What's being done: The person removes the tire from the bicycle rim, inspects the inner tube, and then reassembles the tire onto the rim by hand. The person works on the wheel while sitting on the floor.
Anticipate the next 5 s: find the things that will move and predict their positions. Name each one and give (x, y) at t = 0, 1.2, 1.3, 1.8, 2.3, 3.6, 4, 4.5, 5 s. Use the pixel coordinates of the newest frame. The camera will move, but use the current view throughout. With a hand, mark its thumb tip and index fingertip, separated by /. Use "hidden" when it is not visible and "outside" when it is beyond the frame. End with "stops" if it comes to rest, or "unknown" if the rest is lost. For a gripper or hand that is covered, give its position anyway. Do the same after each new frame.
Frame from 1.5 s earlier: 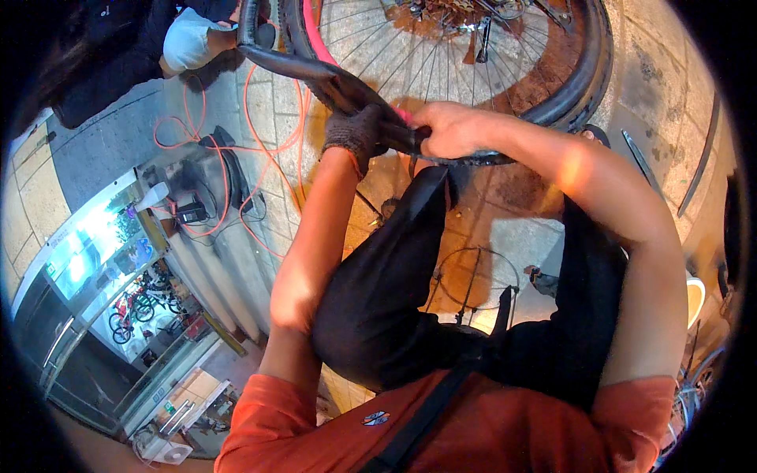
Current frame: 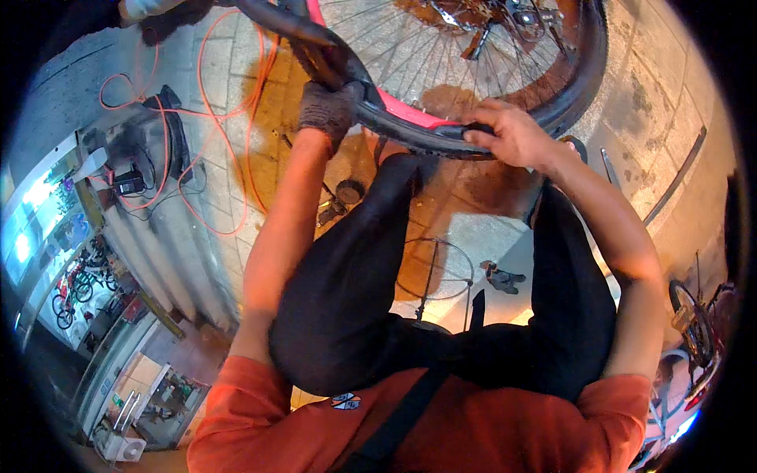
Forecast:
bicycle wheel with pink rim and black tire: (455, 35) (451, 21) (446, 20) (443, 28) (438, 3) (435, 6) outside outside (426, 0)
black inner tube: (310, 41) (292, 29) (291, 28) (390, 10) (296, 12) outside outside outside outside
left hand: (356, 86)/(353, 89) (356, 93)/(347, 96) (358, 88)/(353, 91) (368, 91)/(353, 93) (367, 92)/(339, 90) (340, 47)/(314, 38) (330, 47)/(297, 38) (330, 52)/(305, 42) (342, 54)/(314, 40)
right hand: (472, 132)/(469, 119) (475, 98)/(478, 98) (412, 76)/(418, 73) (394, 5)/(401, 24) (298, 33)/(339, 14) outside outside outside outside

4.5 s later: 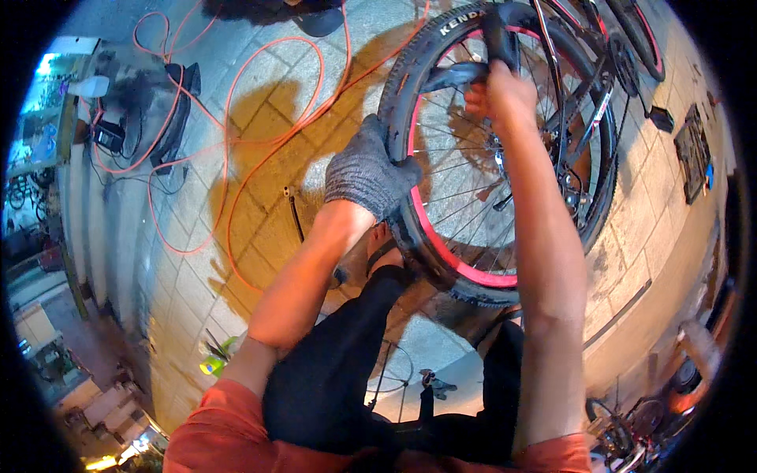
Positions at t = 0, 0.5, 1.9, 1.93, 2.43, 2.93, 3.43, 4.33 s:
bicycle wheel with pink rim and black tire: (485, 154) (501, 165) (490, 153) (488, 151) (494, 154) (493, 152) (473, 168) (494, 175)
black inner tube: (491, 61) (468, 37) (582, 184) (583, 184) (580, 221) (574, 245) (586, 244) (555, 269)
left hand: (406, 165)/(384, 138) (413, 172)/(393, 142) (394, 99)/(372, 63) (393, 98)/(371, 62) (400, 105)/(374, 63) (398, 112)/(361, 72) (368, 115)/(354, 108) (408, 219)/(399, 223)
right hand: (476, 53)/(469, 69) (455, 37)/(441, 39) (587, 219)/(586, 228) (587, 220)/(586, 228) (583, 250)/(581, 260) (570, 275)/(564, 281) (573, 252)/(565, 256) (517, 278)/(524, 258)

